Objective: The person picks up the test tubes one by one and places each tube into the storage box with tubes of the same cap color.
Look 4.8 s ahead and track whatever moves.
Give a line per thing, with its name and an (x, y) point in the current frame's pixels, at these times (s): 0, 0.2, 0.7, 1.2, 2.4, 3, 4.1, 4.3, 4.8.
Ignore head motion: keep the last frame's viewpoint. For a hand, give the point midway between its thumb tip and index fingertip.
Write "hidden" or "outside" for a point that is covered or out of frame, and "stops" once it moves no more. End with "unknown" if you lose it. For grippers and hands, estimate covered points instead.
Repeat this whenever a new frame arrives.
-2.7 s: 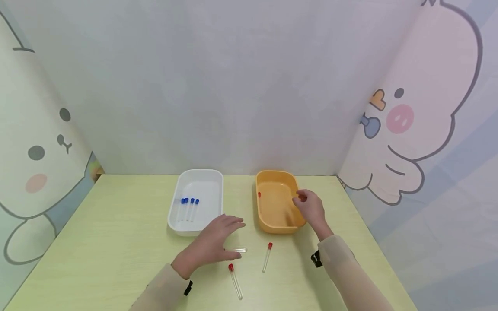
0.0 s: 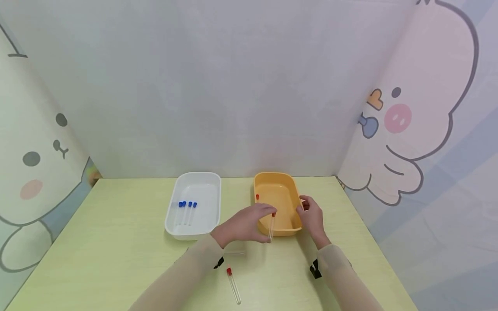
red-capped test tube: (272, 226) (271, 217) (267, 205) (265, 203) hidden (260, 206) stops
left hand: (275, 229) (273, 220) (270, 207) (269, 205) (268, 201) (264, 198) (246, 224) (244, 232) (238, 249)

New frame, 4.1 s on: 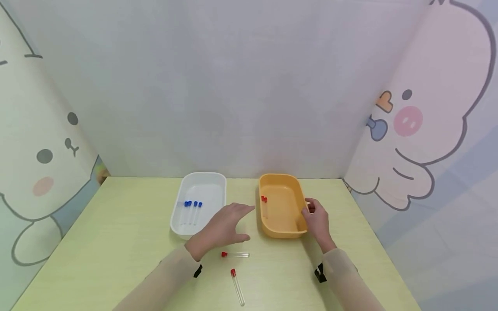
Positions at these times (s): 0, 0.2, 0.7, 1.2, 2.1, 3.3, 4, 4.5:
red-capped test tube: (235, 254) (235, 254) (235, 254) (235, 254) (247, 254) (250, 252) (251, 252) (253, 249)
left hand: (252, 225) (250, 233) (243, 250) (237, 257) (244, 256) (247, 254) (255, 261) (257, 253)

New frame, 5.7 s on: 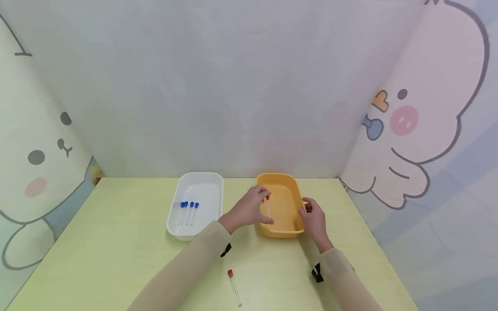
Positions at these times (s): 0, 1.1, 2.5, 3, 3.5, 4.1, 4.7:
left hand: (274, 210) (272, 209) (270, 202) (263, 209) (259, 220) (251, 250) (241, 273)

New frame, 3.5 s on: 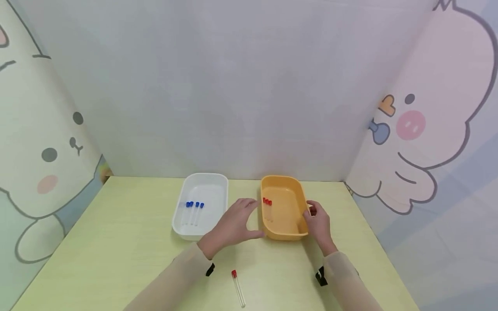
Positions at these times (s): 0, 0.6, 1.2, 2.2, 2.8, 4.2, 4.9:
red-capped test tube: (238, 288) (238, 288) (238, 288) (240, 289) (254, 261) (276, 209) (277, 210)
left hand: (263, 222) (255, 250) (244, 274) (246, 289) (260, 263) (283, 211) (284, 213)

